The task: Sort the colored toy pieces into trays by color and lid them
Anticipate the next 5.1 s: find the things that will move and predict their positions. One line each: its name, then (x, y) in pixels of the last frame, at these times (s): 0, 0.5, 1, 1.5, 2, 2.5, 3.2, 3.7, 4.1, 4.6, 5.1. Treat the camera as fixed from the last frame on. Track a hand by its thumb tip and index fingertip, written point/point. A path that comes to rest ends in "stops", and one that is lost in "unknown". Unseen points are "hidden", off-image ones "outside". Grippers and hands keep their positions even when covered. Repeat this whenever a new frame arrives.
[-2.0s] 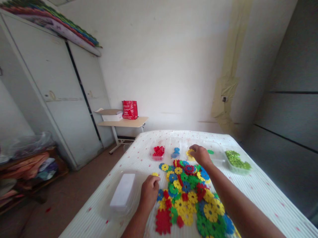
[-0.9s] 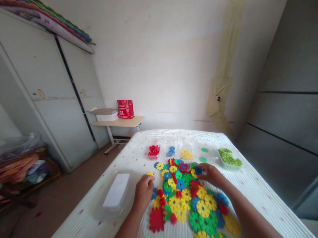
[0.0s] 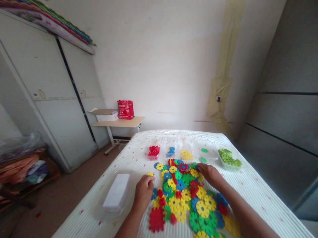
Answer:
blue gear disc: (198, 167) (192, 162) (172, 150) stops
green gear disc: hidden hidden hidden hidden hidden hidden hidden (178, 175) (193, 160) (205, 154) (206, 155)
right hand: (199, 168)/(195, 169) (195, 163)/(192, 162) (176, 149)/(174, 145) (178, 161)/(176, 161) (177, 162)/(176, 163) (180, 158)/(178, 159) (183, 177)/(174, 172) (182, 177)/(179, 177) (193, 160)/(194, 161) (208, 153)/(207, 156) (218, 181)/(217, 183)

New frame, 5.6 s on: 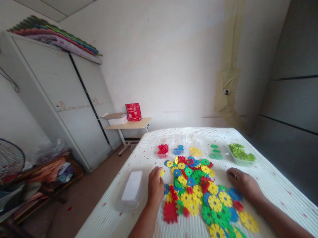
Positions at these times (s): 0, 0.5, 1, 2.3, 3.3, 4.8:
pile of colorful toy pieces: (198, 191) (198, 191) (198, 191) (192, 184) (194, 187) (194, 187)
small yellow gear disc: (162, 173) (168, 174) stops
left hand: (158, 179)/(163, 168) (167, 175)/(168, 169) (163, 195)/(167, 188) (193, 201)/(197, 203) (182, 183)/(184, 178) (181, 184)/(184, 178)
right hand: (229, 175)/(228, 177) (229, 175)/(228, 177) (230, 176)/(228, 178) (214, 198)/(205, 177) (211, 189)/(211, 185) (209, 183)/(209, 183)

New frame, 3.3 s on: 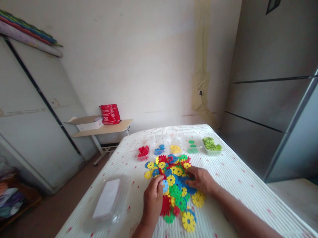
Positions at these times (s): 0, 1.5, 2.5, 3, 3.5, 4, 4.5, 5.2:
small blue gear disc: (164, 186) (166, 180) (162, 144) stops
left hand: (161, 183)/(164, 178) (160, 185)/(163, 177) (145, 181)/(144, 171) (146, 179)/(147, 173) (156, 161)/(156, 162) (149, 164)/(152, 165) (144, 166)/(147, 164) (148, 171)/(150, 164)
right hand: (188, 182)/(188, 178) (186, 177)/(186, 177) (161, 145)/(161, 141) (185, 157)/(185, 159) (194, 164)/(193, 167) (193, 164)/(192, 166) (191, 166)/(190, 170) (192, 167)/(191, 170)

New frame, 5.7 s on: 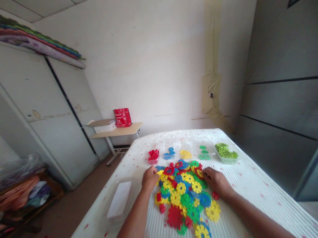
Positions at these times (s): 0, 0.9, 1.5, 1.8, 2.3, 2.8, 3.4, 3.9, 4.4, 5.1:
yellow gear disc: (160, 173) (182, 165) (187, 148) (187, 148) (187, 148) (187, 148) (187, 148) (187, 148) hidden hidden
blue gear disc: hidden hidden hidden hidden (180, 166) (179, 164) (179, 163) (178, 162) (169, 151) (165, 149)
left hand: (156, 176)/(157, 174) (168, 183)/(168, 176) (158, 182)/(160, 179) (159, 182)/(162, 180) stops
right hand: (204, 174)/(204, 179) (186, 164)/(185, 167) (200, 159)/(197, 161) (193, 167)/(188, 163) (187, 166)/(184, 167) (181, 163)/(183, 166) (179, 164)/(182, 166) (177, 169)/(180, 163) (175, 155)/(173, 154) (171, 164)/(169, 164)

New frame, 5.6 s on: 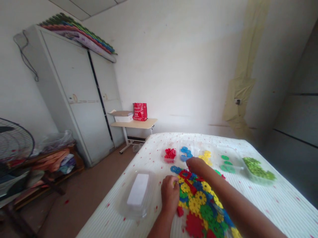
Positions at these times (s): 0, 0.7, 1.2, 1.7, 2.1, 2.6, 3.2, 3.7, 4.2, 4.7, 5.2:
blue gear disc: (184, 159) (182, 150) (189, 153) (189, 153) (189, 153) hidden hidden hidden hidden hidden hidden
red toothed frame piece: (185, 175) (185, 175) (186, 174) (193, 164) (197, 175) (189, 166) (172, 152) stops

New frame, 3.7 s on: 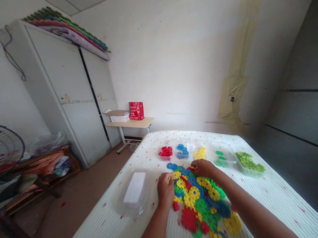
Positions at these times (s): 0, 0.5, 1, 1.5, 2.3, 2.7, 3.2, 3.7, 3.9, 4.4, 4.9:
small red toy piece: (192, 170) (192, 171) (192, 171) (190, 172) (173, 146) (168, 150) (168, 150) (168, 150) (168, 150) hidden hidden
red square toothed plate: hidden hidden hidden hidden hidden hidden hidden (199, 172) (201, 170) (218, 177) (218, 199)
right hand: (196, 170)/(192, 168) (196, 176)/(192, 170) (194, 172)/(191, 170) (190, 172)/(189, 169) (174, 148)/(176, 151) (178, 142)/(176, 144) (211, 176)/(202, 173) (204, 174)/(201, 176) (207, 169)/(206, 173) (225, 176)/(227, 180) (227, 188)/(220, 178)

